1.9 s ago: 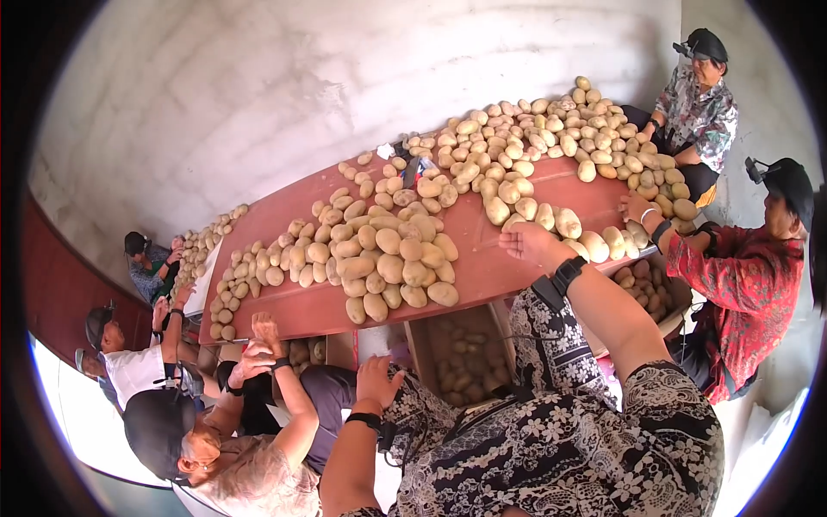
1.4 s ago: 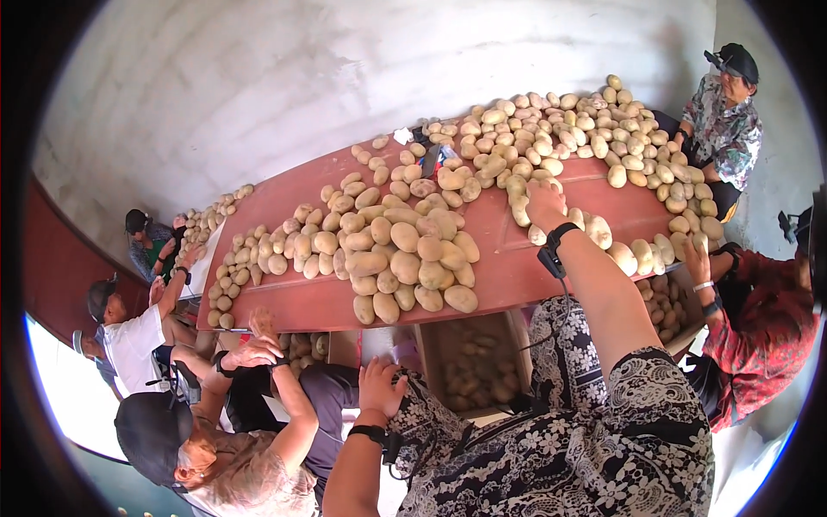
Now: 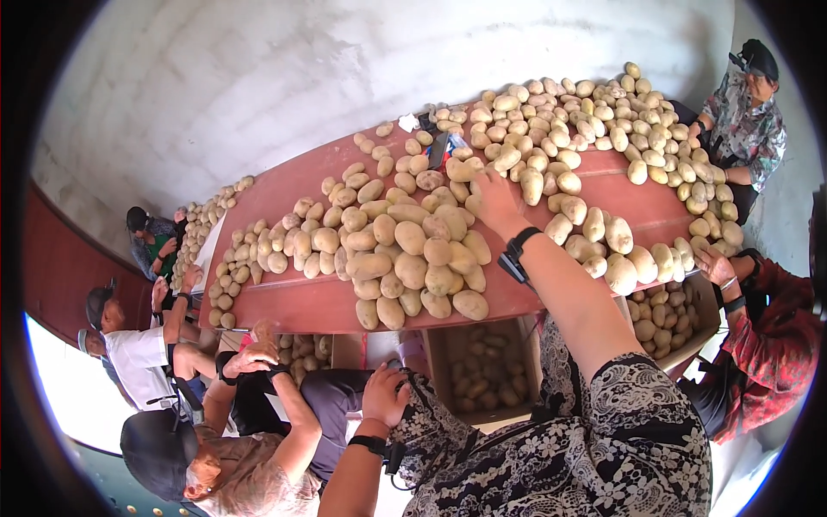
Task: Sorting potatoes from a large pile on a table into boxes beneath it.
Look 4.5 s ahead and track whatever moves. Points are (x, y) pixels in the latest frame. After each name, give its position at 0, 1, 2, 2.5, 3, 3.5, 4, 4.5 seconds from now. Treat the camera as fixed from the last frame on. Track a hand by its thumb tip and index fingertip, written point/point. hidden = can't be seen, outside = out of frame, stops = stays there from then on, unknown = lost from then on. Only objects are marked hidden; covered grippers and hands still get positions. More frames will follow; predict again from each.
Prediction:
tan oval potato: hidden hidden (496, 153) (432, 172) (430, 187) hidden hidden hidden
tan oval potato: hidden hidden hidden hidden hidden hidden (509, 175) (423, 195)
right hand: (485, 200)/(477, 181) (458, 180)/(461, 161) (491, 167)/(488, 163) (445, 175)/(440, 160) (501, 177)/(502, 173) (515, 178)/(513, 168) (510, 179)/(508, 176) (453, 193)/(449, 189)

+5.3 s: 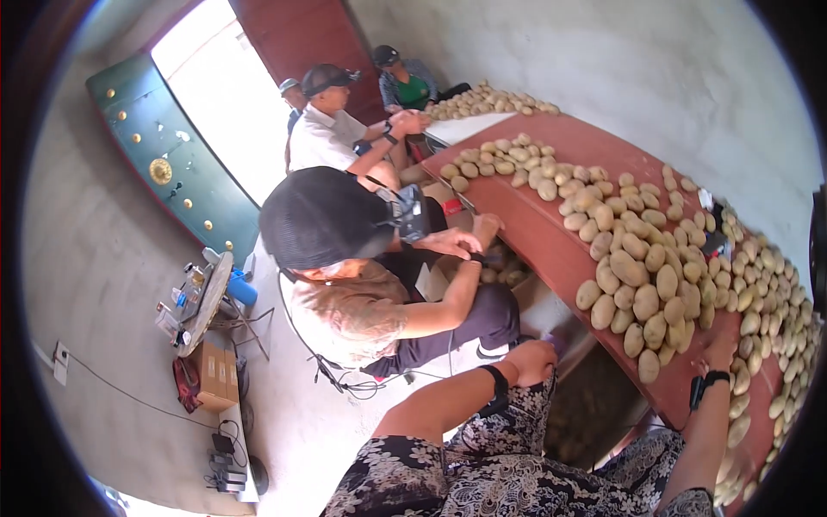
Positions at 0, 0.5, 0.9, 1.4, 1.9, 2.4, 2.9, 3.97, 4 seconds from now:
yellowish oblong potato: hidden hidden (674, 384) (677, 387) (674, 389) (672, 381) (710, 295) hidden hidden
left hand: (549, 368)/(550, 366) (562, 371)/(558, 366) (576, 335)/(579, 327) (551, 361)/(554, 354) (559, 364)/(555, 352) (566, 371)/(561, 361) (556, 367)/(555, 360) (549, 362)/(547, 356) (549, 362)/(546, 356)
right hand: (706, 348)/(727, 320) (680, 373)/(695, 350) (671, 384)/(689, 363) (671, 391)/(690, 372) (668, 393)/(691, 371) (662, 384)/(687, 367) (698, 304)/(720, 298) (727, 346)/(734, 343) (731, 355)/(738, 353)

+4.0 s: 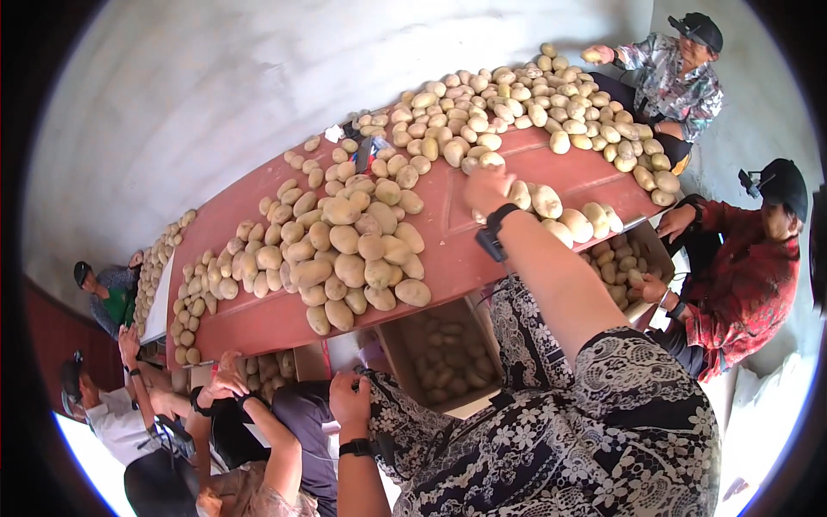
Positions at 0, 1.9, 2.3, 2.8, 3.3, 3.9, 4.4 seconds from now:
slim tan potato: hidden (471, 166) (471, 166) (471, 167) (455, 185) (433, 210) (437, 211)
right hand: (466, 190)/(471, 179) (396, 206)/(406, 195) (452, 191)/(458, 185) (471, 186)/(476, 178) (439, 190)/(439, 184) (430, 211)/(439, 207) (459, 175)/(467, 164)

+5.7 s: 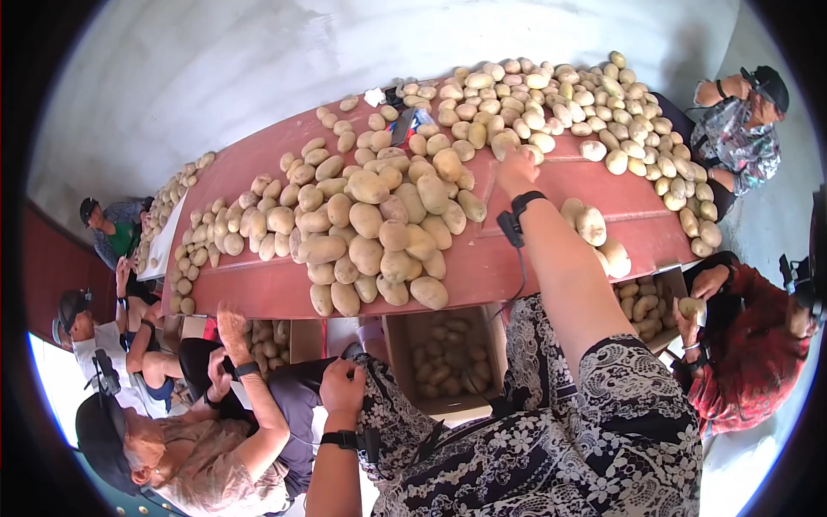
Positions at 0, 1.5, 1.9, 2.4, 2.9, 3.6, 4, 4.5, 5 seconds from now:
plump oval potato: hidden hidden (571, 212) (571, 212) (571, 212) (570, 213) (546, 203) (493, 231) (495, 233)
pinkish oval potato: hidden hidden (559, 244) (548, 235) (463, 226) stops
right hand: (503, 162)/(506, 151) (524, 224)/(524, 214) (463, 233)/(479, 227) (544, 238)/(542, 233) (464, 212)/(470, 221) (574, 209)/(588, 196) (532, 203)/(540, 196) (500, 236)/(501, 226) (548, 217)/(553, 195)

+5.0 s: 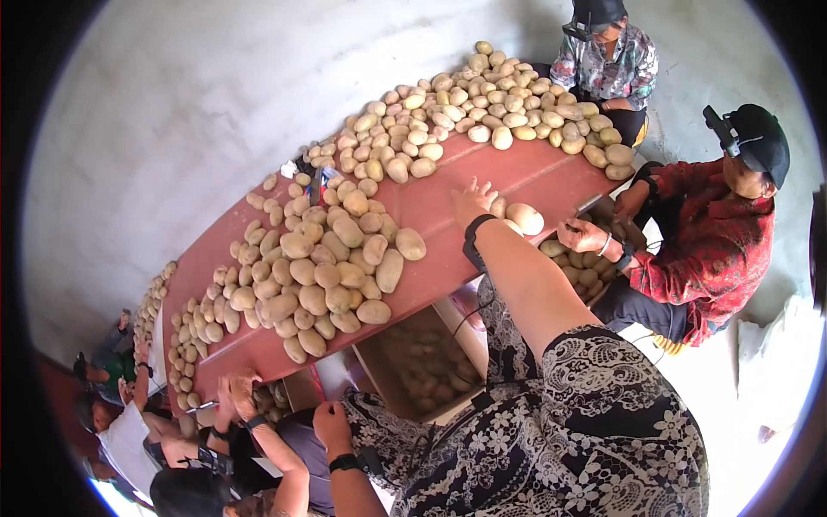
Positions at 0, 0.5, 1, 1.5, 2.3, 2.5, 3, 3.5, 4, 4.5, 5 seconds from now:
small greenish potato: hidden hidden hidden hidden (430, 168) (430, 168) (425, 165) (398, 215) stops
tan oblong potato: hidden hidden hidden hidden hidden hidden hidden hidden hidden (366, 169) (349, 164)
right hand: (460, 212)/(459, 192) (494, 192)/(504, 181) (495, 241)/(476, 224) (506, 229)/(499, 201) (402, 189)/(394, 163) (404, 189)/(397, 169) (428, 188)/(419, 177) (403, 208)/(404, 205) (390, 171)/(380, 155) (377, 167)/(366, 157) (354, 182)/(347, 173)

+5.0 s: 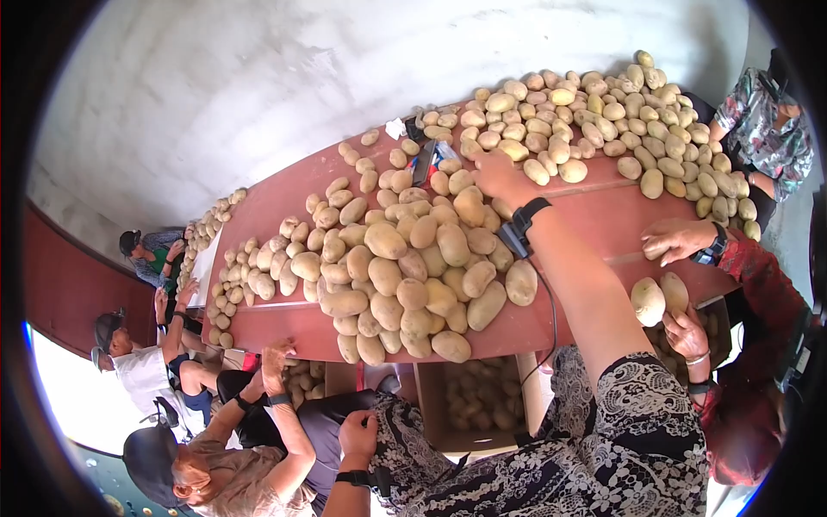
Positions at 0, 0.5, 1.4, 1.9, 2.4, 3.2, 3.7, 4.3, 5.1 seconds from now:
yellow oval potato: hidden hidden hidden hidden hidden (503, 267) (474, 304) (469, 308) (473, 313)
brownish oval potato: hidden hidden (461, 172) (435, 185) (446, 267) hidden hidden hidden hidden
right hand: (473, 175)/(467, 160) (498, 182)/(485, 177) (462, 194)/(462, 162) (440, 207)/(436, 175) (456, 281)/(447, 247) (490, 279)/(494, 265) (470, 335)/(461, 316) (472, 336)/(466, 325) (515, 210)/(508, 208)

